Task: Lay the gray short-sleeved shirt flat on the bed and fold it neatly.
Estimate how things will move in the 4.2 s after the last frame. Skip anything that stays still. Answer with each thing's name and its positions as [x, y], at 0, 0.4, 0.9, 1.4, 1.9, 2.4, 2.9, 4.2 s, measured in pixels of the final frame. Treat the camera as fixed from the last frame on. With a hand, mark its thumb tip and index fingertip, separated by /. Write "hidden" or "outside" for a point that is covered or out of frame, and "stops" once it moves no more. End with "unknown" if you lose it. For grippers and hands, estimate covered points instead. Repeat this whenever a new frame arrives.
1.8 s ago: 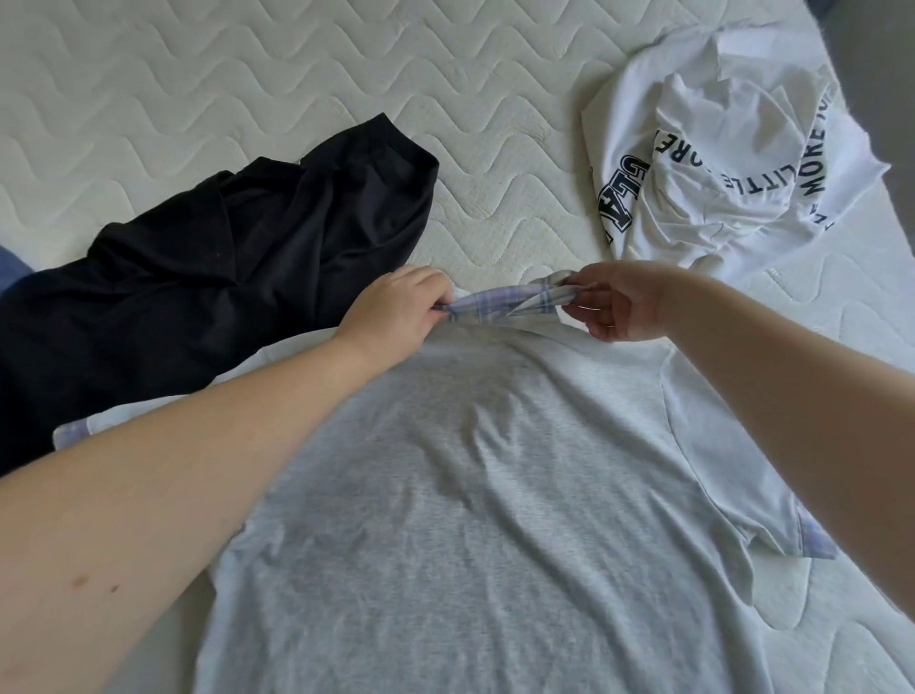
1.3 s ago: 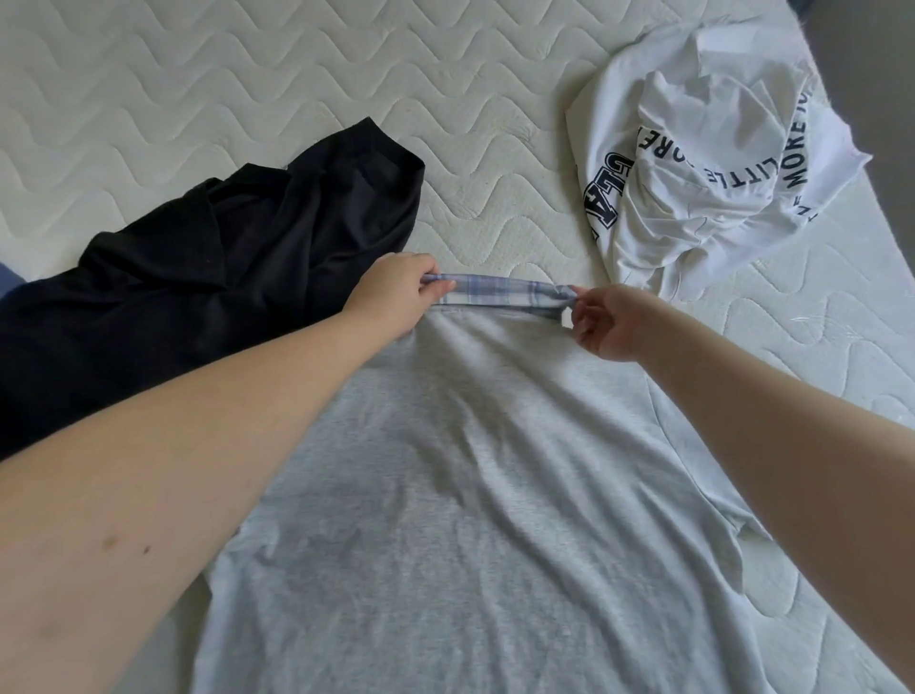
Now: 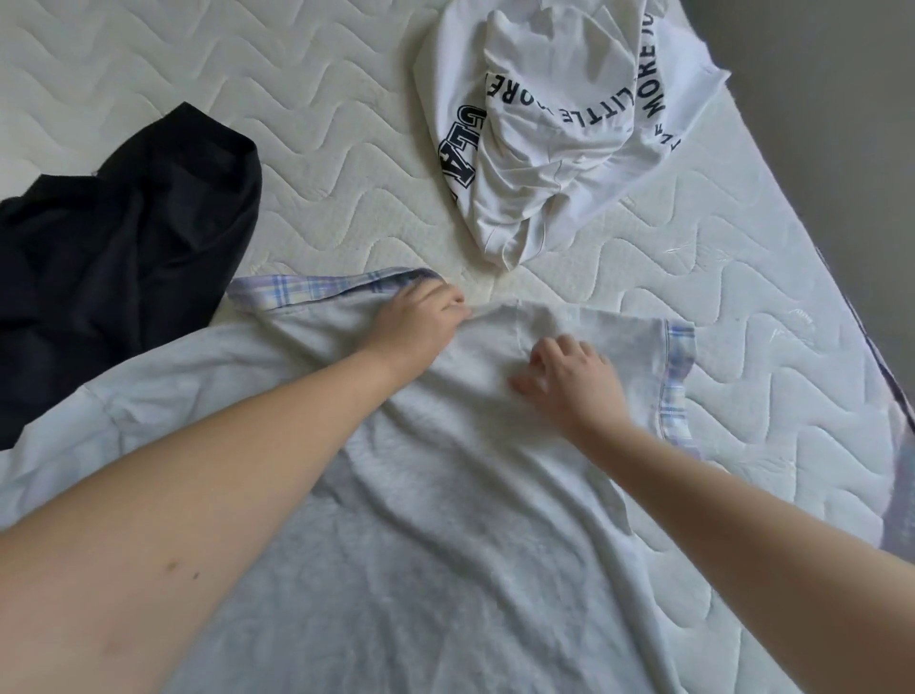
gray short-sleeved shirt with plaid trim: [379, 558] [377, 562] [381, 556] [387, 545] [379, 554] [382, 558] [383, 564] [410, 574]
left hand: [447, 322]/[458, 312] [477, 305]/[471, 304] [478, 280]/[471, 289] [491, 283]/[492, 281] [467, 272]/[467, 274] [452, 303]/[454, 295] [462, 292]/[459, 295] [499, 279]/[490, 279]
right hand: [518, 372]/[538, 363] [565, 356]/[581, 339] [656, 334]/[679, 343] [682, 326]/[691, 303] [521, 370]/[531, 349] [538, 381]/[544, 385] [625, 334]/[636, 326] [693, 456]/[721, 478]

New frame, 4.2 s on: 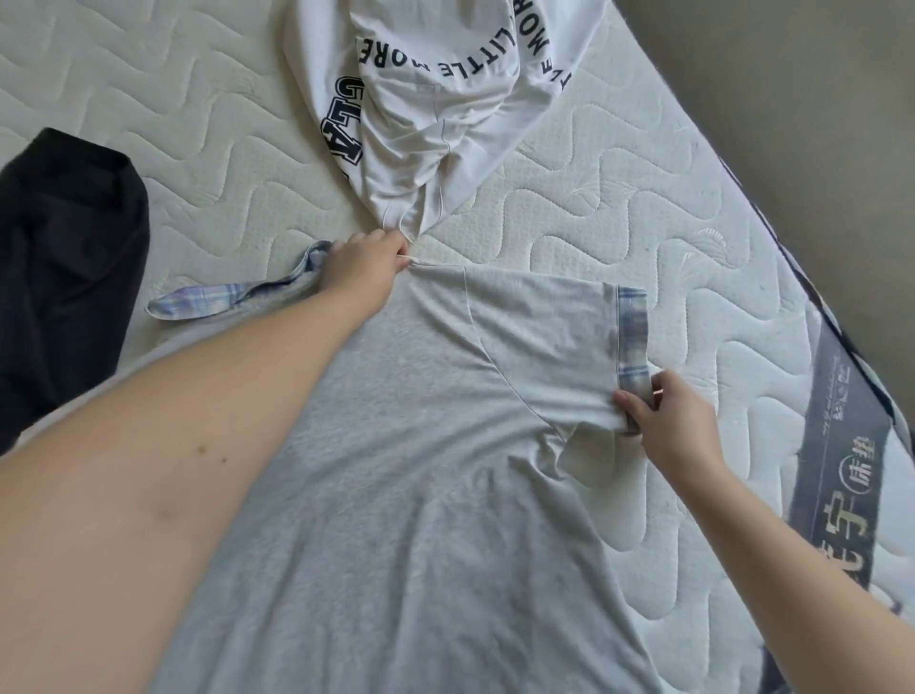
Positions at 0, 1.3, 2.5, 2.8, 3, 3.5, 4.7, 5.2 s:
gray short-sleeved shirt with plaid trim: [357, 551] [345, 565] [349, 585] [349, 599] [341, 632] [340, 674] [336, 664] [342, 611]
left hand: [405, 252]/[399, 253] [600, 546]/[592, 535] outside outside outside outside outside outside
right hand: [617, 390]/[643, 406] [605, 603]/[640, 638] outside outside outside outside outside/[376, 681] [166, 631]/[172, 578]

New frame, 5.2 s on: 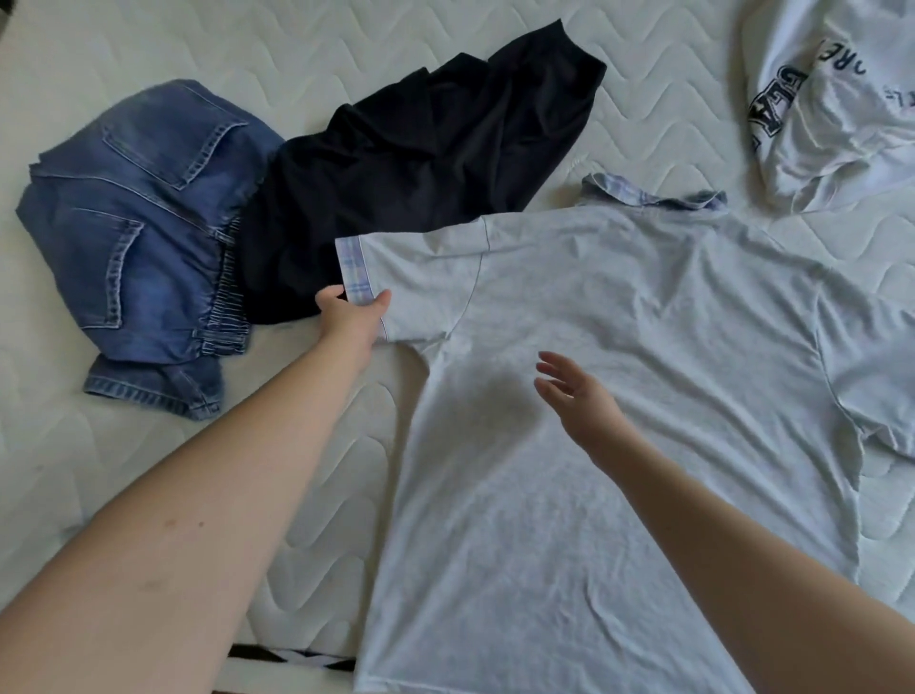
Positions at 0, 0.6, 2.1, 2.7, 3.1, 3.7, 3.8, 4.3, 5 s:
left hand: [388, 289]/[345, 290] [531, 347]/[541, 316] [555, 209]/[543, 214] [538, 193]/[542, 199] [559, 213]/[554, 209] [548, 190]/[532, 200] [547, 192]/[531, 204] [518, 229]/[525, 221] [536, 214]/[528, 219]
right hand: [536, 381]/[537, 354] [583, 231]/[540, 250] [598, 280]/[593, 272] [605, 283]/[604, 291] [609, 198]/[619, 185] [594, 178]/[601, 169] [604, 183]/[619, 164] [569, 331]/[583, 336] [639, 297]/[642, 299]

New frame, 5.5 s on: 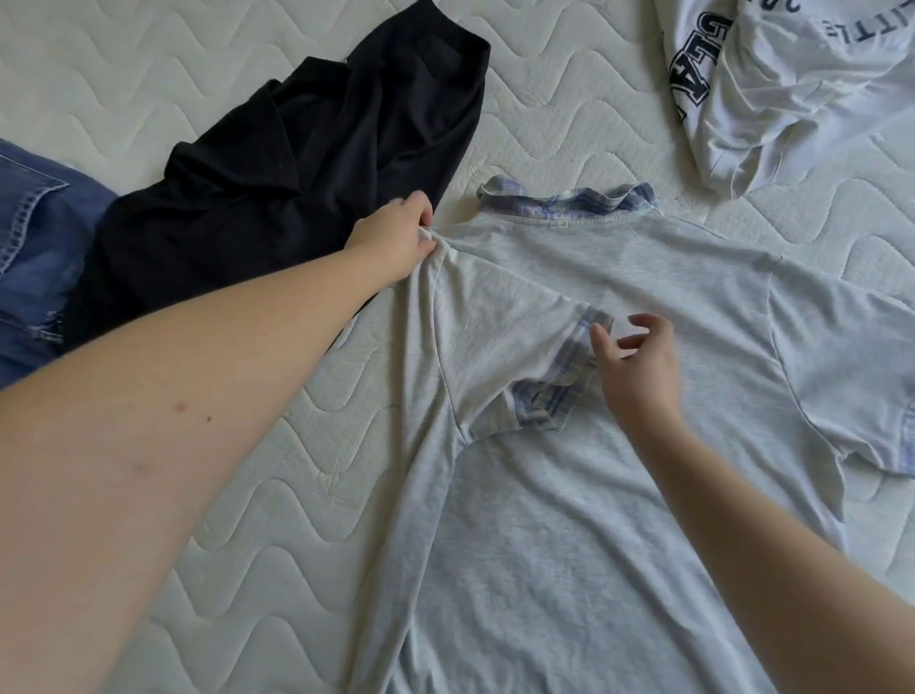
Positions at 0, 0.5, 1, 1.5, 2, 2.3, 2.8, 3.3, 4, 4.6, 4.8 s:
gray short-sleeved shirt with plaid trim: [608, 472] [610, 476] [612, 492] [610, 504] [606, 562] [627, 541] [637, 561] [635, 585] [627, 588] [622, 538] [622, 538]
left hand: [431, 236]/[423, 224] [436, 351]/[420, 368] [415, 548]/[389, 553] outside/[354, 638] outside outside outside outside outside [411, 606]/[424, 554] [427, 513]/[441, 471]
right hand: [599, 322]/[626, 321] [516, 406]/[546, 386] [530, 474]/[528, 466] [410, 567]/[406, 561] [390, 644]/[382, 654] [505, 675]/[486, 679] outside outside outside [539, 573]/[546, 554] [549, 484]/[571, 454]

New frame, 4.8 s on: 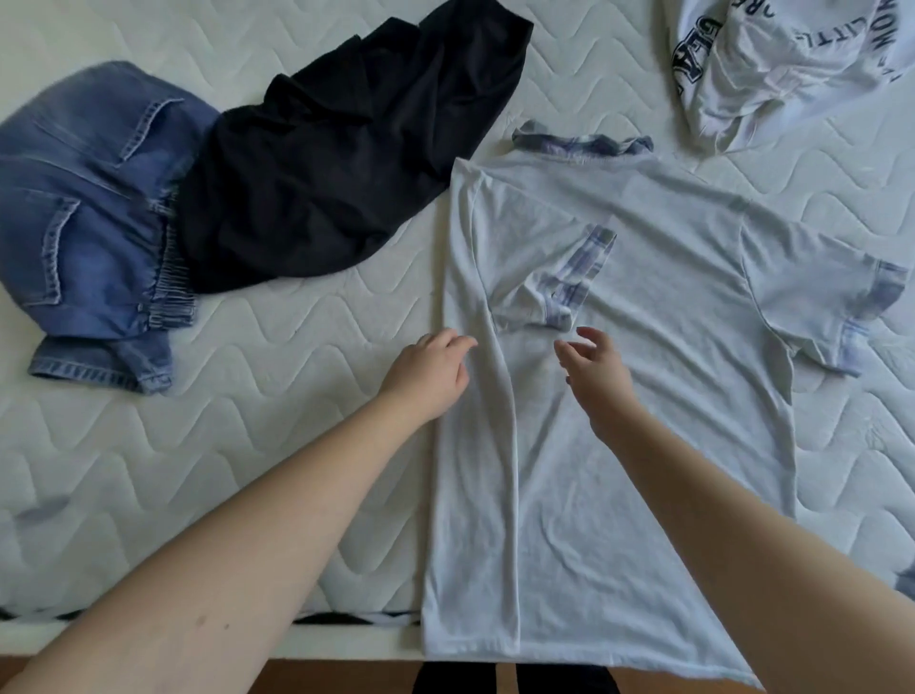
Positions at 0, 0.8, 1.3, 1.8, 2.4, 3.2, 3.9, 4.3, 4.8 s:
gray short-sleeved shirt with plaid trim: [612, 386] [623, 367] [626, 366] [627, 362] [626, 360] [621, 358] [622, 361] [615, 369] [612, 376]
left hand: [459, 360]/[470, 335] [506, 200]/[509, 189] [519, 189]/[504, 164] [485, 183]/[485, 160] [483, 186]/[470, 179] [467, 156]/[468, 149] [461, 360]/[453, 367] [445, 362]/[454, 369] [441, 443]/[455, 460]
right hand: [558, 338]/[576, 328] [588, 247]/[596, 246] [571, 268]/[603, 254] [581, 268]/[600, 269] [571, 269]/[582, 269] [580, 259]/[594, 272] [500, 378]/[498, 376] [479, 420]/[472, 413] [468, 530]/[447, 514]

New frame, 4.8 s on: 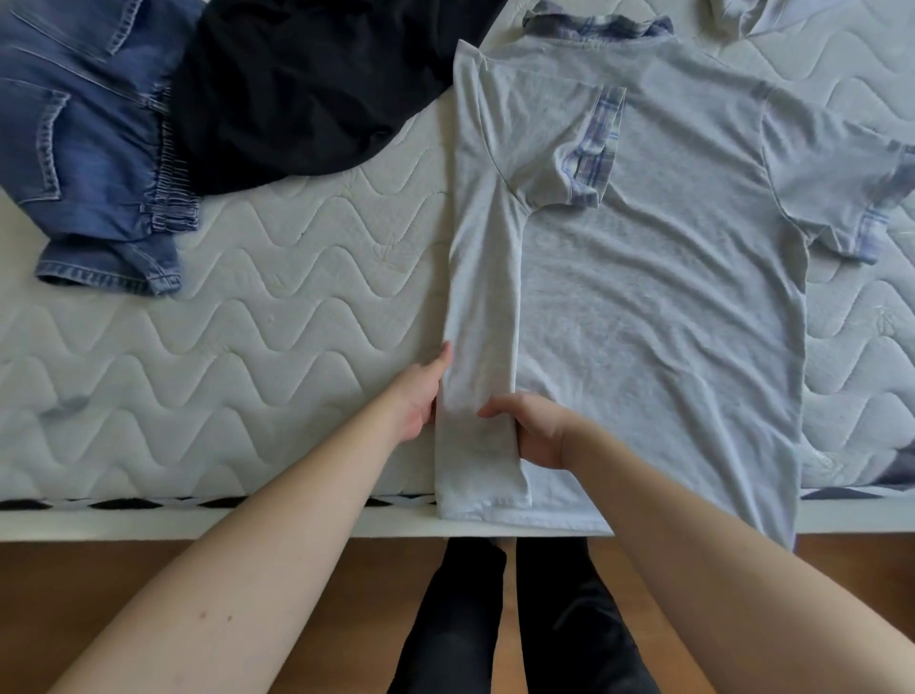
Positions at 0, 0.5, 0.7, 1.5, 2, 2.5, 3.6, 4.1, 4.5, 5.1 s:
gray short-sleeved shirt with plaid trim: [626, 265] [626, 276] [626, 277] [626, 281] [623, 283] [622, 284] [636, 283] [629, 268] [629, 268] [631, 277]
left hand: [452, 342]/[466, 364] [461, 465]/[458, 460] [450, 469]/[450, 471] [468, 493]/[433, 472] [445, 528]/[434, 495] [425, 542]/[424, 507] [430, 488]/[428, 466] [436, 314]/[441, 278] [437, 141]/[450, 122] [457, 68]/[466, 69]
right hand: [481, 419]/[460, 408] [491, 480]/[487, 476] [489, 493]/[488, 499] [503, 508]/[509, 524] [491, 516]/[501, 528] [492, 518]/[503, 533] [545, 460]/[550, 479] [535, 329]/[531, 330] [545, 222]/[570, 211] [541, 148]/[586, 177]

